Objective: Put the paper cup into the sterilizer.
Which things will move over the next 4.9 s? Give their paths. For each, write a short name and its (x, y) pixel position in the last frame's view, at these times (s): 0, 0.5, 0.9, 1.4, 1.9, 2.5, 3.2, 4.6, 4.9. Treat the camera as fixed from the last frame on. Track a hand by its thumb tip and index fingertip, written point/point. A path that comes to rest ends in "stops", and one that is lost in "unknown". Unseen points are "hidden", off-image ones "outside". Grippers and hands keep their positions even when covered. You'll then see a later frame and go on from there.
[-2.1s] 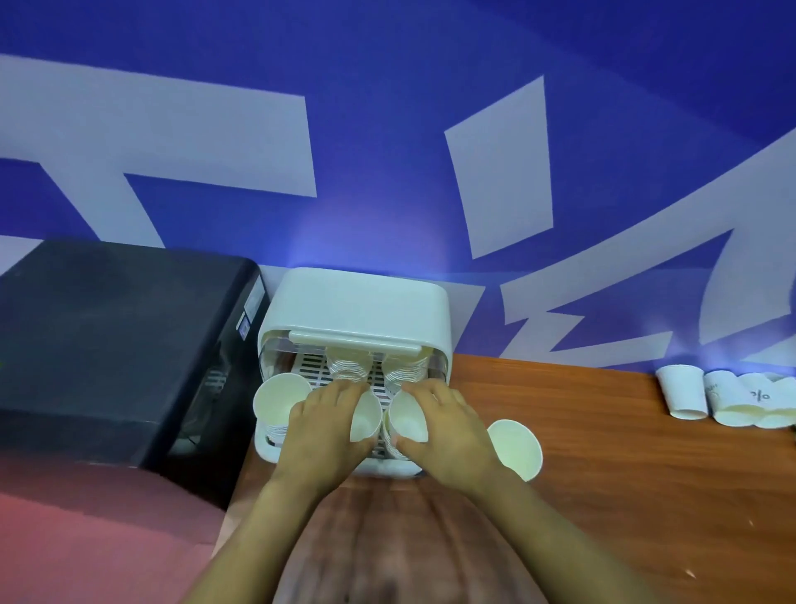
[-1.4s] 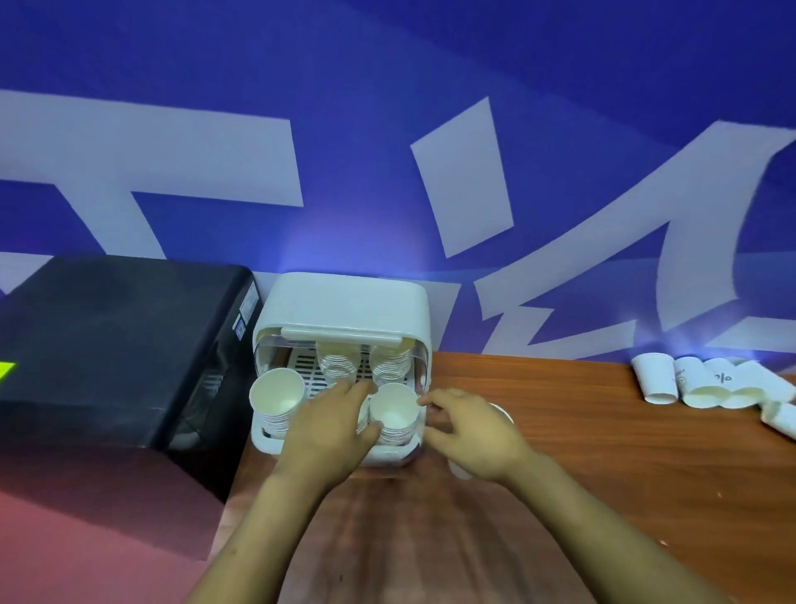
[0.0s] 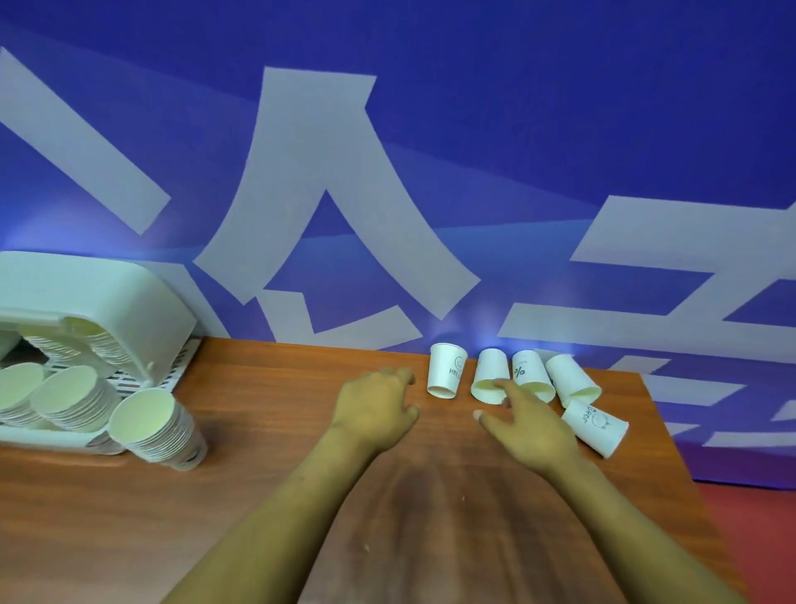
paper cup with smiley print: (445, 370) (445, 370) (449, 363) (399, 386) (286, 408) outside outside (24, 389) (10, 381)
paper cup with HELLO print: (491, 375) (491, 375) (478, 366) (463, 387) (369, 438) (70, 494) (69, 409) (57, 389) (64, 387)
left hand: (420, 396)/(415, 370) (448, 358)/(424, 343) (457, 359)/(430, 352) (412, 392)/(379, 348) (292, 443)/(265, 358) outside outside (2, 401)/(19, 339) outside/(5, 368)
right hand: (476, 406)/(491, 379) (469, 371)/(495, 349) (467, 373)/(491, 356) (459, 396)/(482, 378) (359, 463)/(390, 400) (19, 533)/(87, 415) (24, 429)/(73, 349) (19, 403)/(57, 349) (12, 406)/(40, 368)

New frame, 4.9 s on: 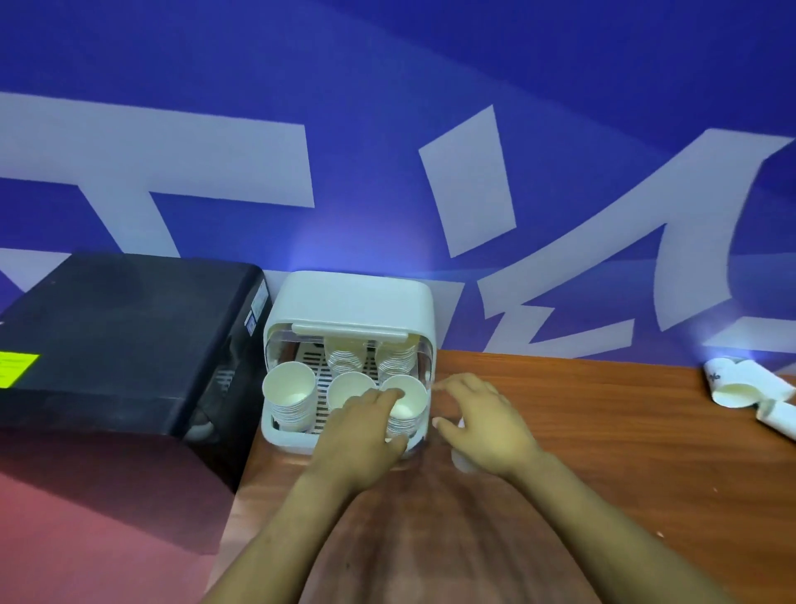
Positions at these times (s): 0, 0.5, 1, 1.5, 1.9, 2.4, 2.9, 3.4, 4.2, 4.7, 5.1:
paper cup with black mark: (730, 382) (730, 382) (730, 382) (730, 382) (730, 382) (730, 382) (732, 376) (786, 397) (769, 488) (628, 507) (508, 471)
paper cup with bear print: (779, 417) (779, 417) (779, 417) (779, 417) (779, 417) (787, 423) (772, 428) outside outside (700, 503) (634, 479)
left hand: (408, 427)/(405, 381) (603, 473)/(588, 429) (709, 492)/(682, 449) (732, 478)/(702, 442) outside/(787, 416) (793, 414)/(752, 377) (760, 390)/(713, 370) outside/(761, 362) outside/(768, 432) (660, 526)/(628, 455) (559, 487)/(500, 428)
right hand: (434, 415)/(429, 381) (627, 478)/(615, 450) (730, 502)/(711, 473) (772, 477)/(750, 450) outside outside outside outside outside (717, 515)/(705, 451) (640, 467)/(630, 427)

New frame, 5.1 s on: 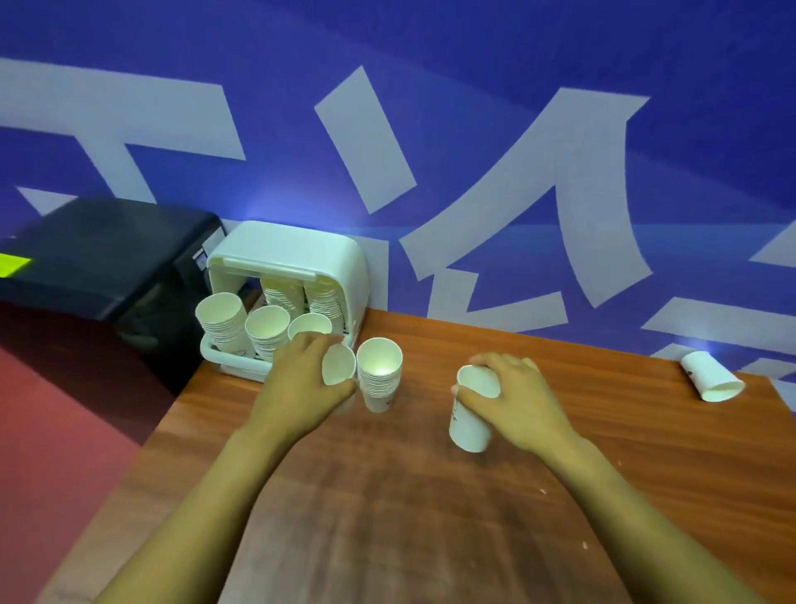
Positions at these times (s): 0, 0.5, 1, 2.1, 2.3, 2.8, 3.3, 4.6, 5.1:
paper cup with black mark: (340, 372) (238, 298) (252, 298) (269, 321) stops
paper cup with bear print: (474, 407) (345, 329) (299, 305) (310, 327) stops
white paper cup: (711, 376) (711, 376) (711, 376) (711, 376) (711, 376) (711, 376) (711, 376) (711, 377) (753, 396)
left hand: (359, 379)/(343, 340) (249, 304)/(244, 265) (259, 304)/(262, 273) (299, 345)/(312, 324) (339, 359)/(350, 332) (497, 458)/(495, 425) (600, 445)/(590, 418) (695, 382)/(712, 360) (750, 413)/(727, 376)
right hand: (455, 384)/(469, 357) (320, 313)/(349, 284) (275, 303)/(299, 270) (322, 341)/(331, 321) (367, 366)/(373, 345) (540, 471)/(541, 444) (661, 478)/(655, 454) (710, 383)/(718, 370) (761, 402)/(755, 368)

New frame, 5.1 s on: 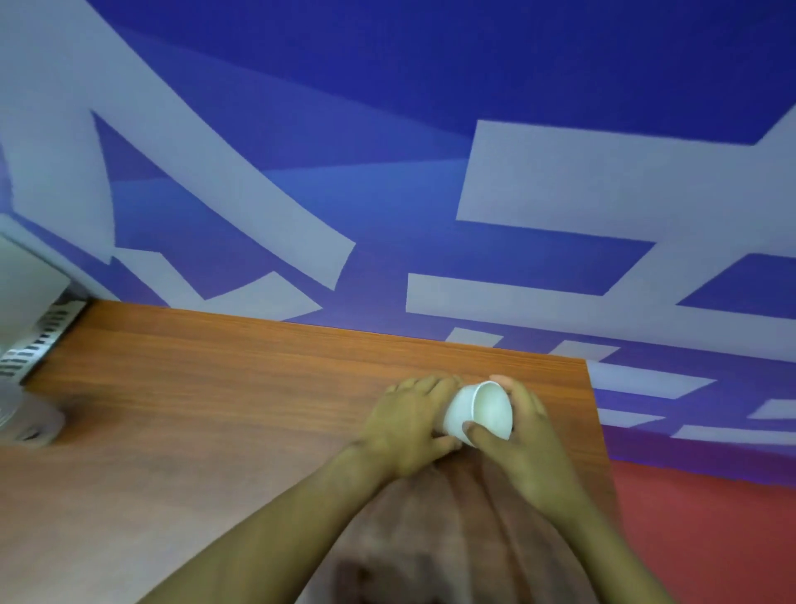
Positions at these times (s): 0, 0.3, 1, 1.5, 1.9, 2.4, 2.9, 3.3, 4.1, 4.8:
white paper cup: (479, 413) (368, 480) outside outside outside outside outside outside outside outside
left hand: (462, 441)/(463, 384) (344, 524)/(348, 456) outside outside outside outside outside outside outside outside
right hand: (461, 431)/(486, 375) (354, 533)/(373, 428) outside outside outside outside outside outside outside outside

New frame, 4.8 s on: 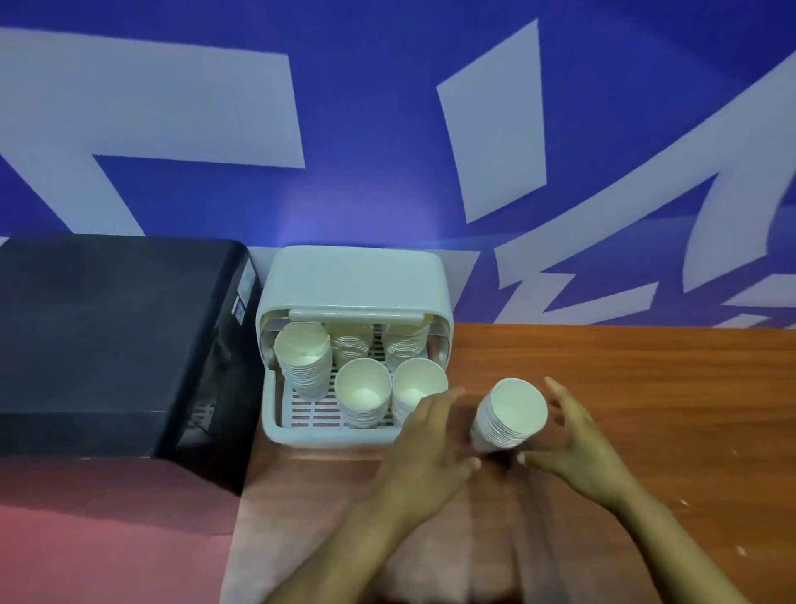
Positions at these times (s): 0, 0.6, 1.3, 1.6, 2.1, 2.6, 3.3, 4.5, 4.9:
paper cup with black mark: (363, 384) (363, 384) (363, 384) (363, 384) (352, 382) (353, 381) (355, 380) (369, 364) (369, 357)
paper cup with bear print: (420, 381) (420, 381) (420, 381) (420, 381) (420, 381) (420, 381) (420, 381) (397, 363) (392, 356)
stack of paper cups: (509, 415) (530, 427) (292, 399) (282, 387) (311, 388) (320, 385) (320, 363) (287, 365) (285, 362)
stack of paper cups: (363, 392) (363, 392) (363, 392) (363, 392) (354, 387) (359, 405) (355, 390) (370, 369) (370, 362)
stack of paper cups: (418, 389) (418, 389) (418, 389) (418, 389) (418, 389) (418, 389) (418, 389) (395, 371) (391, 365)
left hand: (476, 458)/(463, 385) (518, 464)/(509, 407) (286, 440)/(280, 368) (294, 414)/(277, 355) (339, 390)/(314, 339) (312, 361)/(312, 340) (325, 355)/(319, 329) (383, 386)/(379, 327) (383, 371)/(369, 322)
right hand: (517, 467)/(543, 381) (530, 475)/(529, 416) (287, 439)/(310, 375) (286, 417)/(290, 374) (337, 387)/(348, 344) (337, 362)/(340, 336) (350, 370)/(356, 334) (381, 401)/(394, 345) (379, 367)/(390, 330)

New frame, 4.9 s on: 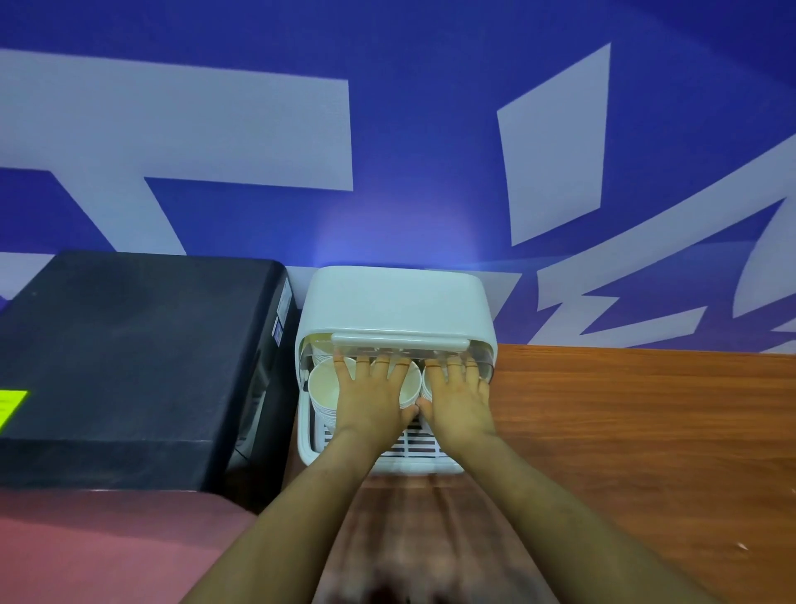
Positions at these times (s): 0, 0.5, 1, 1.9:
paper cup with bear print: (430, 381) (445, 384) stops
stack of paper cups: (327, 389) (343, 392) (342, 404) (342, 404)
stack of paper cups: (408, 387) (393, 396) stops
stack of paper cups: (429, 391) (443, 397) stops
clear sterilizer lid: (399, 342) (399, 342) (409, 342) (399, 430)
left hand: (422, 397)/(407, 346) (326, 445)/(354, 374) (364, 373)/(363, 342) (353, 494)/(375, 460)
right hand: (417, 392)/(427, 353) (457, 420)/(452, 364) (455, 380)/(459, 340) (450, 507)/(439, 470)

